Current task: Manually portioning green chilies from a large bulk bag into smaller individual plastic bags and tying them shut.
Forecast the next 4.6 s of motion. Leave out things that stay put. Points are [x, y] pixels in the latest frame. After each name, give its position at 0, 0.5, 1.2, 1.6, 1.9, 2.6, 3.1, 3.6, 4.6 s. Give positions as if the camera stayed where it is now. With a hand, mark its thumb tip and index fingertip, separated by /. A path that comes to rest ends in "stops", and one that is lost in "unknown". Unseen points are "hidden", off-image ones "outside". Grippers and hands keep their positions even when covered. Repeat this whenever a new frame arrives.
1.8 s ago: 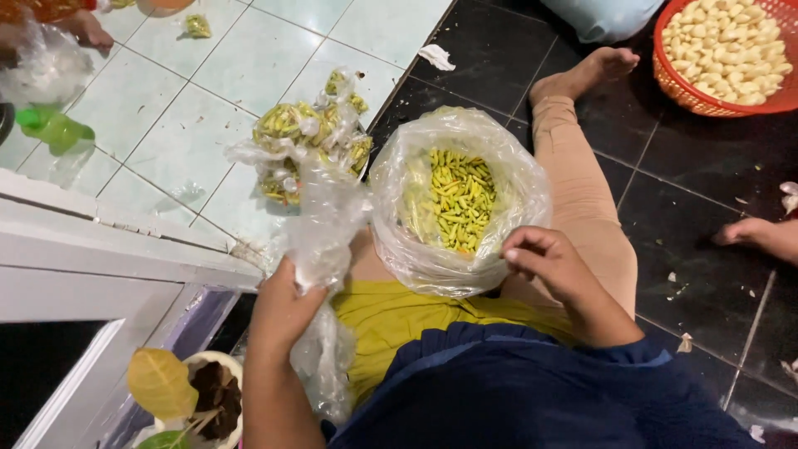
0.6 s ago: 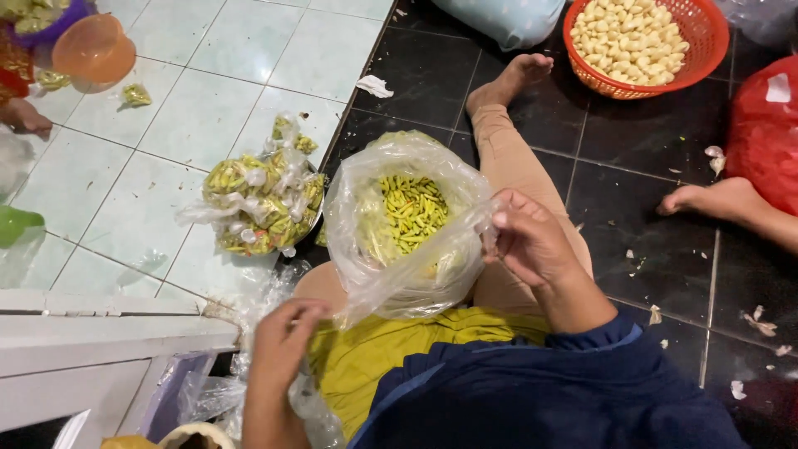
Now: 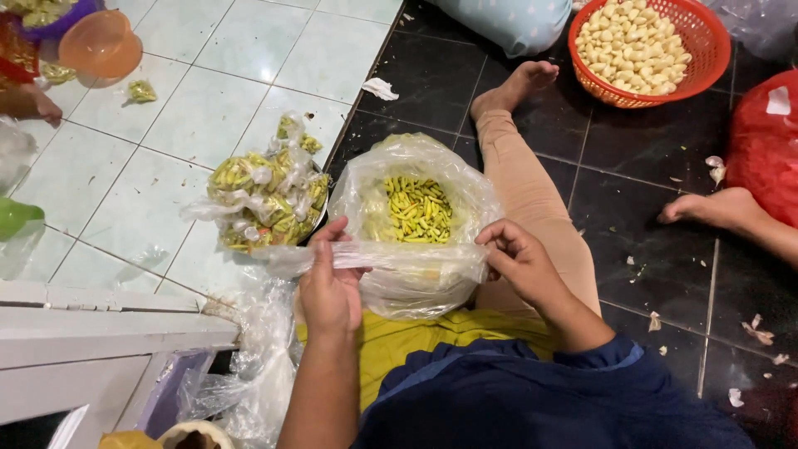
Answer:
small clear plastic bag: [380, 258] [380, 276] [419, 253] [400, 250] [419, 278] [431, 275] [417, 271] [427, 262] [417, 257]
left hand: [324, 239]/[340, 218] [401, 255]/[387, 259] [430, 282]/[418, 277] [423, 291]/[425, 291] [427, 281]/[422, 279] [411, 272]/[416, 285] [400, 266]/[407, 285] [421, 286]/[401, 261] [418, 273]/[401, 242]
right hand: [487, 253]/[479, 239] [457, 286]/[456, 260] [435, 299]/[451, 296] [447, 275]/[454, 266] [448, 282]/[444, 281] [459, 276]/[447, 270] [439, 286]/[445, 279] [435, 283]/[448, 286] [448, 280]/[449, 267]

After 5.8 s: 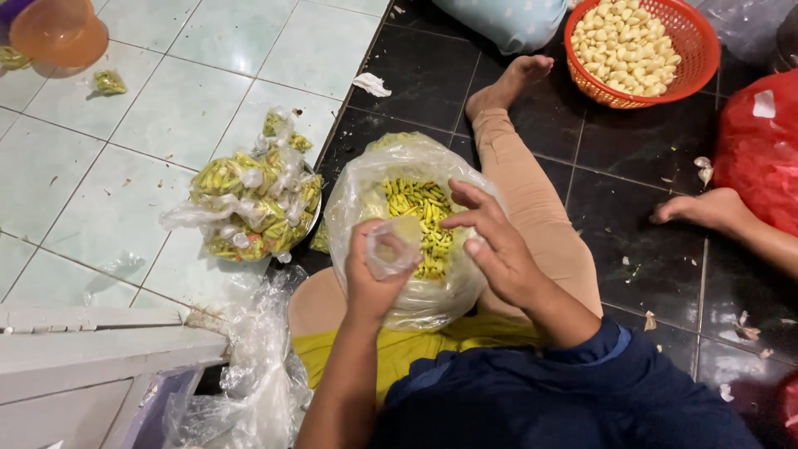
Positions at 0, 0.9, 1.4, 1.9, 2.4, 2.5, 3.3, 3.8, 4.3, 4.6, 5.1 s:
small clear plastic bag: [394, 246] [379, 190] [396, 199] [409, 196] [403, 212] [398, 210] [399, 200] [415, 205] [419, 208] [412, 218] [423, 223]
handful of green chilies: hidden hidden hidden hidden hidden hidden [452, 192] [416, 175] [402, 187] hidden hidden
left hand: [421, 257]/[386, 221] [410, 193]/[365, 168] [427, 201]/[387, 168] [431, 209]/[394, 171] [434, 222]/[389, 179] [428, 219]/[382, 177] [426, 211]/[385, 173] [446, 216]/[410, 176] [450, 221]/[418, 179] [446, 226]/[414, 187] [456, 228]/[434, 194]
right hand: [462, 244]/[436, 230] [437, 220]/[430, 210] [423, 196]/[409, 197] [440, 171]/[409, 155] [425, 271]/[442, 257] [430, 272]/[445, 257] [442, 210]/[437, 192] [412, 194]/[407, 174] [420, 184]/[403, 183] [406, 203]/[380, 209] [415, 209]/[414, 190]

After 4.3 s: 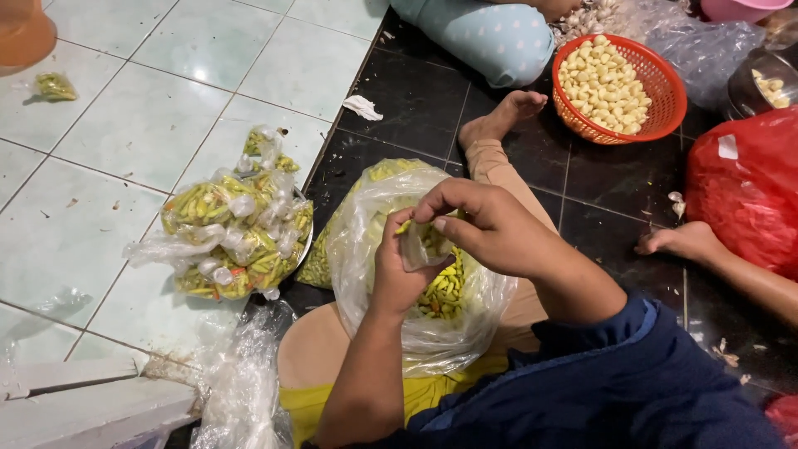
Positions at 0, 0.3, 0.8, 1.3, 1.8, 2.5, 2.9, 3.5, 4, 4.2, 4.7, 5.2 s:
small clear plastic bag: [421, 244] [415, 256] [423, 261] [414, 241] [407, 237] [412, 245] [408, 239] [490, 276] [504, 304] [500, 322] [504, 322] [561, 335]
left hand: [453, 259]/[421, 215] [451, 265]/[418, 222] [459, 266]/[435, 230] [434, 249]/[403, 202] [432, 248]/[398, 205] [446, 257]/[414, 214] [429, 240]/[409, 207] [489, 316]/[485, 304] [500, 362]/[497, 319] [502, 364]/[499, 311] [493, 333]/[511, 344] [539, 364]/[544, 392]
right hand: [442, 225]/[422, 223] [435, 248]/[405, 254] [423, 248]/[424, 229] [439, 225]/[430, 208] [434, 313]/[428, 289] [432, 248]/[423, 228] [450, 267]/[441, 227] [497, 244]/[488, 231] [528, 263]/[519, 253] [520, 311]/[509, 301] [580, 318]/[531, 270] [604, 248]/[566, 256]

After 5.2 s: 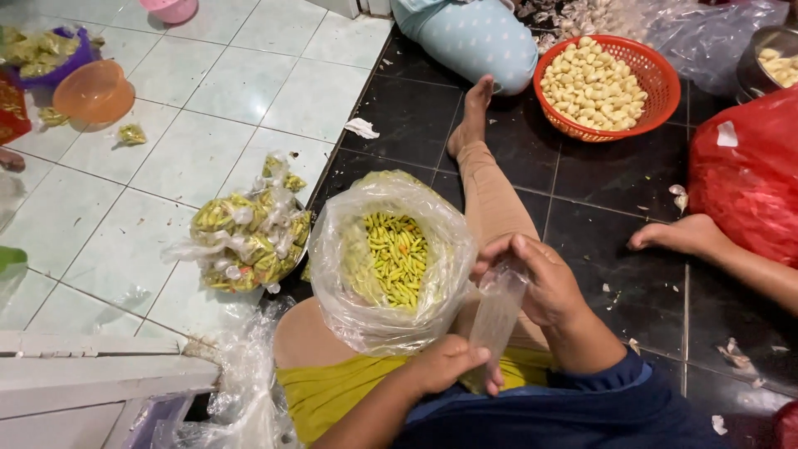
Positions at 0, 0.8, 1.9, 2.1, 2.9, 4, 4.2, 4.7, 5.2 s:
small clear plastic bag: [495, 322] [446, 330] [436, 317] [433, 307] [448, 317] [306, 198] stops
bundle of empty clear plastic bags: [247, 389] [247, 389] [247, 389] [247, 389] [247, 389] [247, 389] [255, 399] [216, 355] [246, 393]
left hand: [484, 350]/[494, 377] [424, 332]/[423, 334] [422, 303]/[437, 294] [428, 305]/[436, 292] [450, 316]/[453, 327] [234, 320]/[235, 314] [251, 353]/[220, 349] [170, 344]/[183, 335] [333, 318]/[341, 310]
right hand: [521, 238]/[488, 248] [485, 334]/[503, 339] [446, 343]/[436, 318] [432, 329]/[446, 315] [462, 313]/[461, 312] [473, 300]/[473, 298] [459, 304]/[459, 303] [466, 305]/[466, 305] [389, 327]/[395, 323]

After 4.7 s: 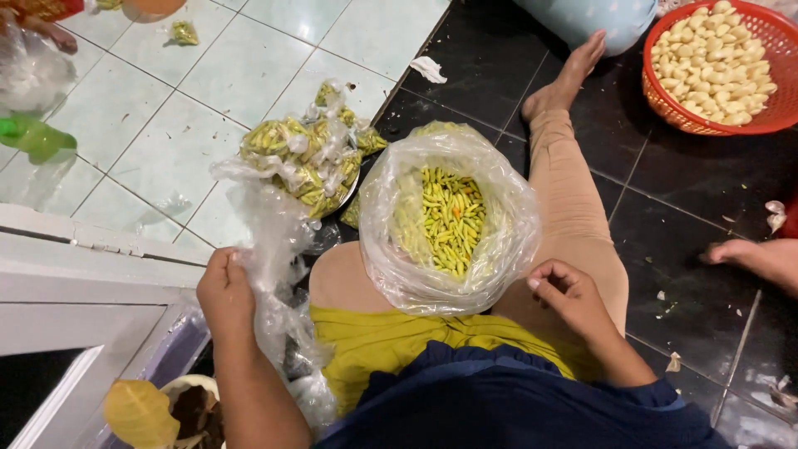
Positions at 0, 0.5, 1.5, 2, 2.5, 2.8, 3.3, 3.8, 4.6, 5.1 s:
small clear plastic bag: hidden [426, 279] [534, 246] [612, 280] [566, 406] [594, 408] [577, 282] [488, 210] [523, 279] [487, 240]
bundle of empty clear plastic bags: [277, 281] [323, 333] [317, 322] [300, 318] [300, 318] [309, 302] [310, 309] [302, 327] stops
left hand: [236, 261]/[247, 255] [404, 273]/[411, 266] [336, 293]/[308, 248] [453, 272]/[451, 271] [379, 261]/[379, 262] [298, 267]/[290, 260] [311, 291]/[294, 276] [489, 294]/[466, 256] [465, 321]/[476, 322] [456, 280]/[436, 226]
right hand: [531, 284]/[531, 283] [458, 293]/[463, 290] [621, 216]/[613, 223] [562, 405]/[578, 397] [620, 34]/[622, 34] [617, 35]/[616, 35] [619, 161]/[638, 161] [500, 271]/[505, 262] [555, 222]/[516, 224] [485, 255]/[476, 239]

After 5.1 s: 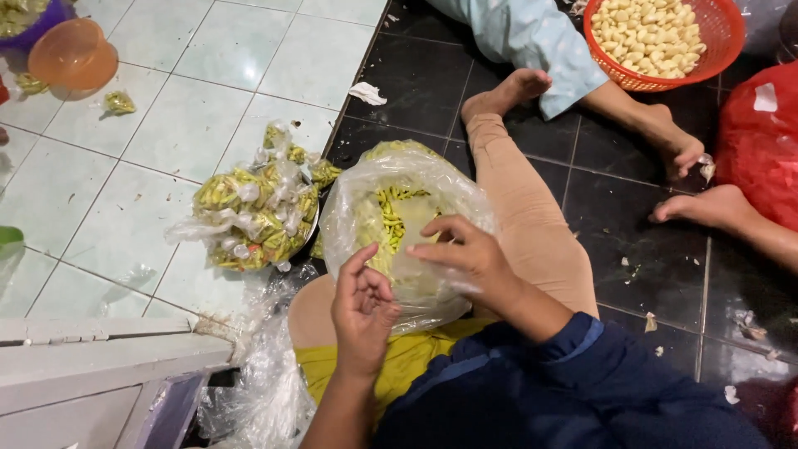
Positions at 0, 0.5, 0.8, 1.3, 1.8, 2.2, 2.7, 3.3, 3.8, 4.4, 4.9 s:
small clear plastic bag: [426, 249] [412, 259] [410, 253] [425, 271] [427, 276] [445, 295] [432, 286] [412, 266] [416, 259] [416, 260] [423, 259]
left hand: [402, 296]/[375, 246] [416, 288]/[405, 292] [425, 302]/[407, 308] [424, 289]/[436, 293] [409, 283]/[418, 293] [459, 327]/[443, 300] [412, 287]/[418, 296] [437, 304]/[411, 286] [403, 286]/[393, 262] [408, 280]/[390, 273] [417, 276]/[415, 279]
right hand: [428, 264]/[416, 251] [435, 306]/[434, 280] [450, 280]/[451, 277] [459, 291]/[457, 284] [462, 280]/[459, 280] [452, 279]/[450, 280] [441, 271]/[440, 271] [444, 276]/[454, 278] [434, 284]/[446, 291] [438, 292]/[436, 264] [440, 276]/[443, 271]

